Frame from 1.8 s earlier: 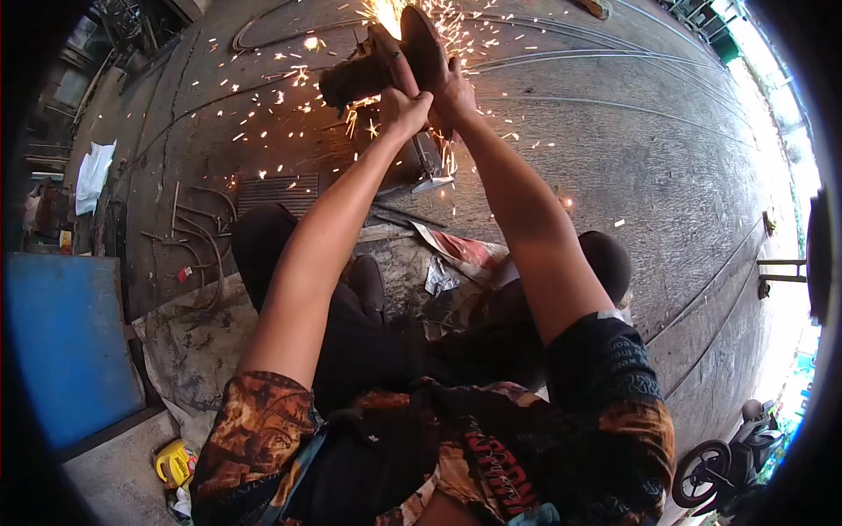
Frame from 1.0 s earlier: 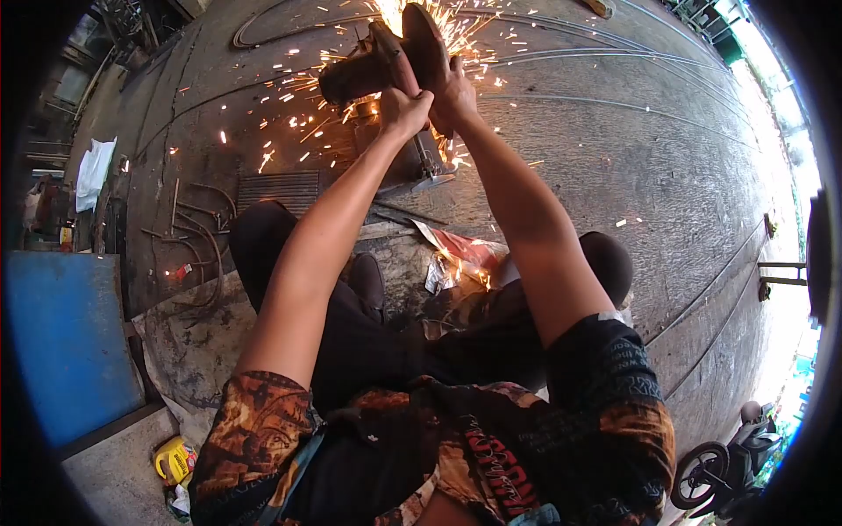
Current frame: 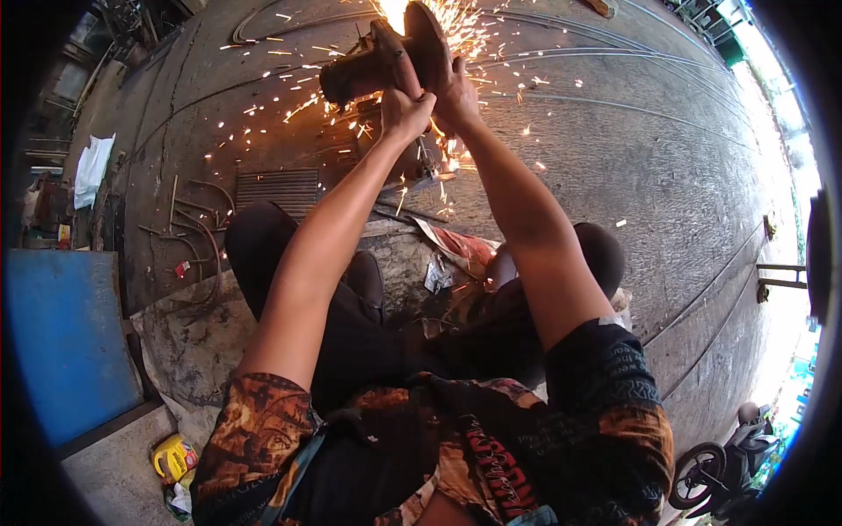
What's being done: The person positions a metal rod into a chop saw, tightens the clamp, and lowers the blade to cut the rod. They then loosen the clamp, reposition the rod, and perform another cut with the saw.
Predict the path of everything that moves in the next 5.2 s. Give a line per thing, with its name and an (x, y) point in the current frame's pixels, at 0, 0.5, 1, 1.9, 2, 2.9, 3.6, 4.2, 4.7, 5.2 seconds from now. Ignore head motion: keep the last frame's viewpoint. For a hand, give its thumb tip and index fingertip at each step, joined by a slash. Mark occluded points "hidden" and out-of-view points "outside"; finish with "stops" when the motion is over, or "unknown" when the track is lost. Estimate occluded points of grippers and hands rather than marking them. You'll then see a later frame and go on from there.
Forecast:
chop saw with red blade guard: (396, 59) (397, 61) (405, 74) (397, 41) (397, 36) (396, 21) (399, 18) (390, 43) stops
left hand: (430, 97)/(418, 112) (432, 101)/(420, 110) (434, 121)/(414, 117) (410, 1)/outside outside outside outside (393, 179)/(385, 149) (393, 194)/(388, 166) (376, 203)/(374, 178)
right hand: (431, 92)/(446, 44) (431, 90)/(445, 45) (434, 107)/(454, 62) (408, 8)/outside (405, 2)/outside outside (422, 9)/outside (428, 187)/(431, 193) (430, 183)/(445, 173) (416, 224)/(417, 219)

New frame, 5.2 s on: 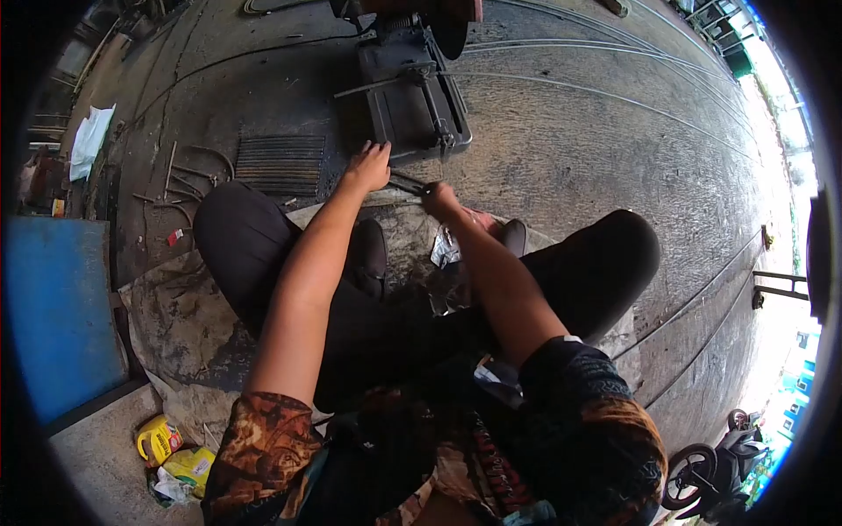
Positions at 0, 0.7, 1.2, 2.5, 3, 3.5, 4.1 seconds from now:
short metal rod: (380, 83) (380, 83) (380, 83) (380, 83) (375, 88) (370, 92) (402, 117)
right hand: (424, 195)/(425, 190) (437, 177)/(444, 169) (425, 194)/(422, 172) (382, 96)/(384, 99) (365, 89)/(365, 88) (358, 96)/(356, 91) (389, 118)/(387, 114)

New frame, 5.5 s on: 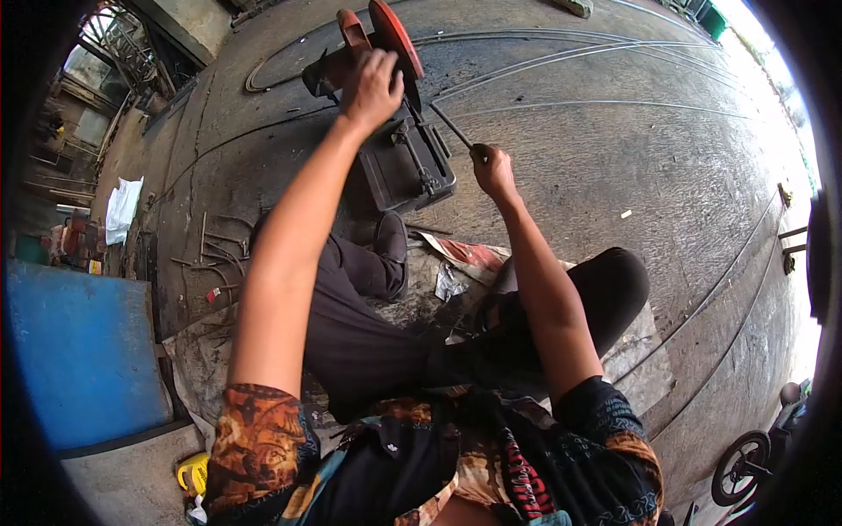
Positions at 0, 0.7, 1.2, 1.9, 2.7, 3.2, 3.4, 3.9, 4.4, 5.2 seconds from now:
chop saw with red blade guard: (375, 59) (381, 63) (385, 71) (387, 78) (384, 75) (390, 77) stops
left hand: (401, 76)/(396, 56) (392, 60)/(372, 31) (398, 62)/(381, 41) (406, 82)/(396, 62) (380, 54)/(372, 61) (399, 49)/(395, 27) (408, 68)/(421, 51) stops
right hand: (475, 151)/(474, 152) (467, 139)/(464, 138) (472, 141)/(470, 141) (478, 133)/(474, 132) (477, 149)/(474, 149) (475, 150)/(476, 155) (475, 150)/(475, 155) (471, 150)/(472, 155) (476, 150)/(471, 147) (476, 148)/(470, 145)

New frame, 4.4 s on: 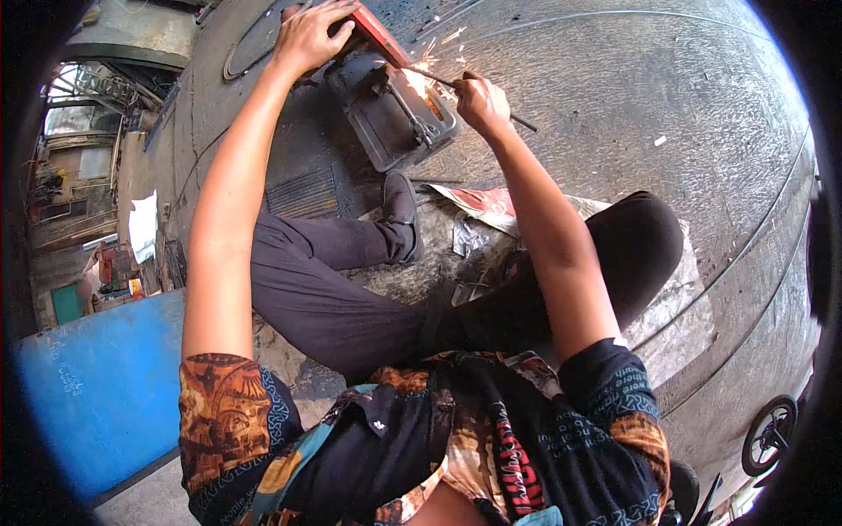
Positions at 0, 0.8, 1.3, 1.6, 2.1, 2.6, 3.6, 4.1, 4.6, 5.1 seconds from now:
left hand: (350, 23)/(353, 3) (349, 23)/(355, 3) (349, 22)/(355, 3) (348, 22)/(354, 3) (352, 21)/(356, 2) (349, 21)/(355, 1) (352, 21)/(354, 2) (347, 16)/(350, 1) (319, 12)/(322, 19) (317, 16)/(320, 21)

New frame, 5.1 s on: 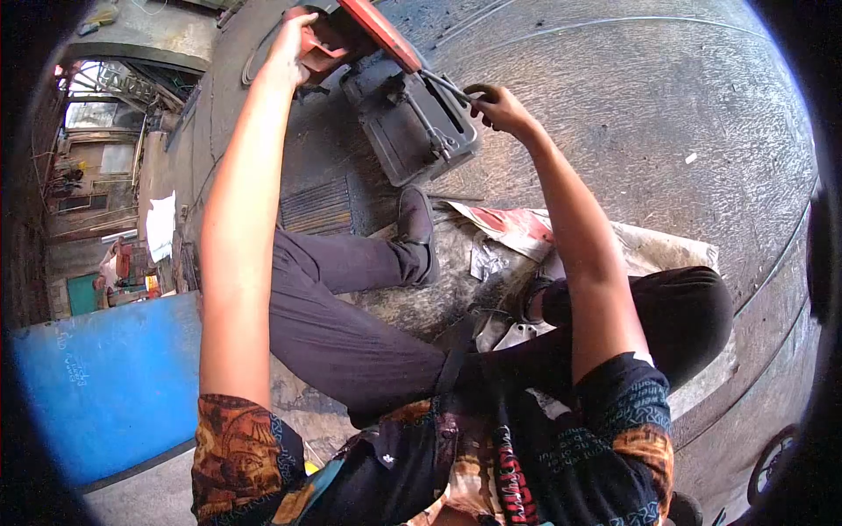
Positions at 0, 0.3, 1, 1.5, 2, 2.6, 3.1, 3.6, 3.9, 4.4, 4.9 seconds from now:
chop saw with red blade guard: (354, 30) (360, 32) (364, 33) (365, 34) (365, 35) (366, 36) (366, 37) (373, 34) (373, 32) (371, 29) (364, 26)
short metal rod: (487, 109) (487, 111) (494, 99) (498, 95) (496, 96) (492, 100) (505, 72) (470, 51) stops
left hand: (319, 18)/(325, 24) (340, 18)/outside (359, 29)/(360, 5) (358, 27)/(357, 4) (356, 23)/(355, 2) unknown
right hand: (470, 105)/(464, 98) (465, 102)/(463, 91) (466, 91)/(458, 82) (474, 90)/(462, 82) (470, 87)/(457, 79) (464, 98)/(461, 86) (488, 71)/(485, 65) (461, 53)/(452, 55) (467, 55)/(459, 55) (466, 51)/(462, 50) (473, 53)/(463, 52)

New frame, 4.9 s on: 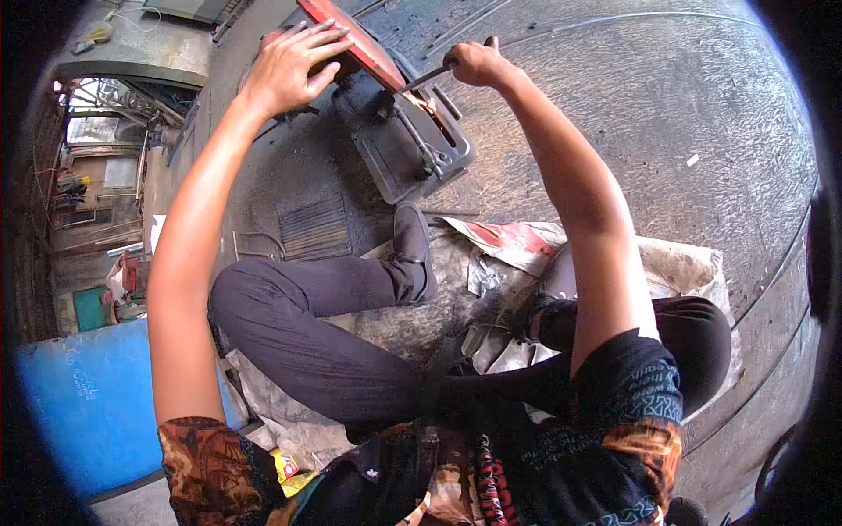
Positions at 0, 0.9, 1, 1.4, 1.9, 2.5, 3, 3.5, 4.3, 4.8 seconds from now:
chop saw with red blade guard: (339, 49) (317, 60) (314, 61) (312, 64) (315, 63) (316, 63) (316, 60) (312, 59) (302, 55) (322, 50)
short metal rod: (457, 63) (493, 74) (514, 76) (517, 113) (498, 148) (476, 163) (481, 152) (481, 127) stops
left hand: (334, 64)/(349, 38) (335, 62)/(343, 32) (335, 61)/(343, 31) (335, 61)/(340, 32) (335, 60)/(340, 30) (330, 67)/(332, 34) (335, 62)/(339, 35) (334, 60)/(339, 35) (302, 35)/(288, 22) (292, 36)/(304, 45)
right hand: (459, 65)/(449, 65) (492, 71)/(485, 68) (510, 73)/(507, 65) (510, 116)/(532, 92) (493, 154)/(516, 138) (477, 163)/(476, 163) (480, 154)/(473, 148) (467, 124)/(469, 123) (460, 110)/(462, 109) (458, 114)/(458, 109)

